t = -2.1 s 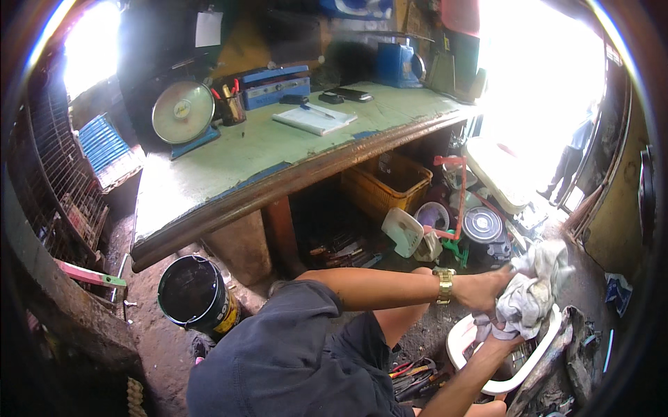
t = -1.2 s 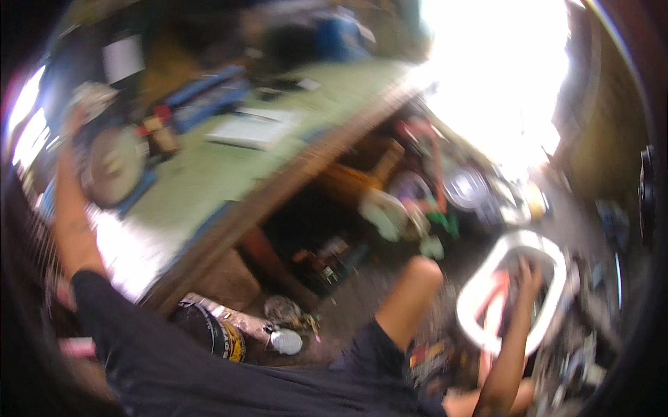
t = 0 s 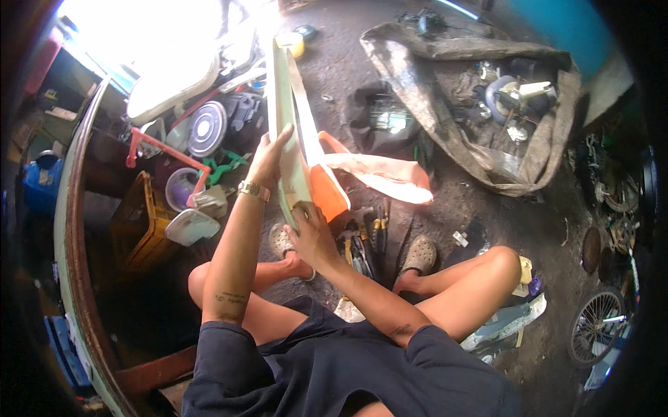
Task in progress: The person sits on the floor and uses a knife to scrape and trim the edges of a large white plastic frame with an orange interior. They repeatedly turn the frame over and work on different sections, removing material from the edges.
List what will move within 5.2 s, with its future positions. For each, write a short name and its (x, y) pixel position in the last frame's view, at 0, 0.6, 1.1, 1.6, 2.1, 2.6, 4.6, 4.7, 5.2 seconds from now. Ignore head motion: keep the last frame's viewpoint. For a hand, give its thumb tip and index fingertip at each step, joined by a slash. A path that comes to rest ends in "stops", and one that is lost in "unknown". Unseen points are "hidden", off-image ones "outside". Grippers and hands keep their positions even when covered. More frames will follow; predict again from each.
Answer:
large white plastic frame with orange interior: (294, 167) (270, 212) (234, 169) (239, 138) (239, 231) (265, 199) (208, 243) (216, 244) (232, 292)
left hand: (285, 132)/(279, 133) (246, 191)/(244, 184) (235, 221)/(229, 210) (283, 226)/(259, 212) (116, 189)/(153, 167) (157, 161)/(178, 140) (139, 184)/(168, 172) (139, 173)/(173, 161) (140, 224)/(179, 203)
right hand: (290, 225)/(294, 206) (332, 207)/(331, 201) (349, 164)/(349, 158) (249, 199)/(268, 144) (272, 256)/(275, 222) (389, 252)/(391, 253) (365, 283)/(370, 279) (366, 275)/(371, 271) (331, 253)/(342, 248)

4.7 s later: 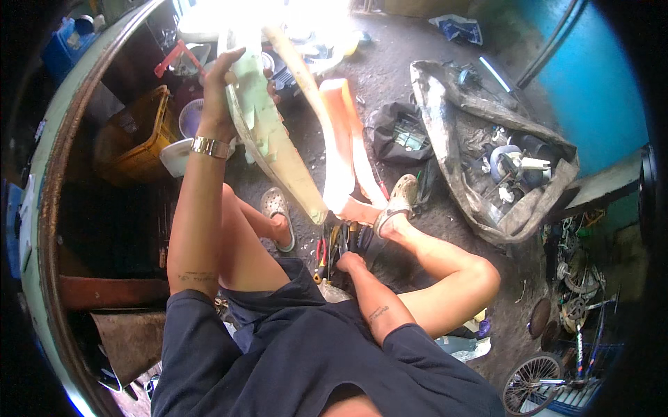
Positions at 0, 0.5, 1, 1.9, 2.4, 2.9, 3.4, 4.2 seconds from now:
large white plastic frame with orange interior: (282, 146) (306, 174) (307, 98) (297, 92) (293, 133) (286, 113) (288, 117) (268, 125)
knife: hidden (333, 226) (324, 163) (307, 126) (327, 141) (299, 132) (295, 129) (284, 136)
left hand: (238, 47)/(267, 60) (258, 71)/(294, 83) (161, 108)/(217, 95) (284, 75)/(265, 69) (298, 65)/(265, 56) (282, 75)/(256, 68) (288, 94)/(275, 84) (254, 77)/(227, 73)
right hand: (340, 263)/(345, 262) (328, 225)/(337, 225) (329, 176)/(332, 168) (308, 137)/(311, 141) (327, 149)/(332, 152) (302, 144)/(305, 149) (301, 150)/(305, 148) (287, 144)/(293, 149)

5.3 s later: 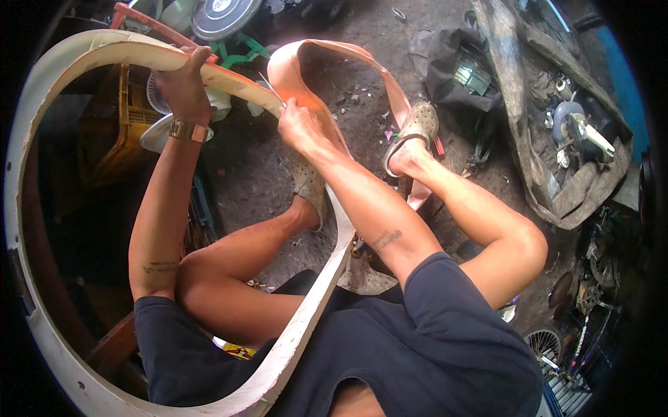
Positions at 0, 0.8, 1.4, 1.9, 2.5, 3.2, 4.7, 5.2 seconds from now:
large white plastic frame with orange interior: (256, 96) (268, 95) (262, 98) (266, 103) (267, 102) (280, 105) (269, 97) (259, 89)
knife: (271, 90) (286, 98) (297, 107) (299, 117) (300, 115) (340, 99) (279, 97) (291, 87)
left hand: (210, 45)/(187, 45) (225, 45)/(200, 42) (213, 47)/(194, 43) (206, 53)/(184, 51) (206, 58)/(190, 53) (186, 63)/(169, 64) (200, 52)/(171, 48) (208, 43)/(190, 45)
right hand: (282, 107)/(292, 108) (300, 112)/(303, 110) (305, 124)/(315, 123) (307, 131)/(318, 130) (307, 124)/(315, 124) (346, 107)/(353, 109) (293, 113)/(296, 109) (296, 108)/(301, 106)

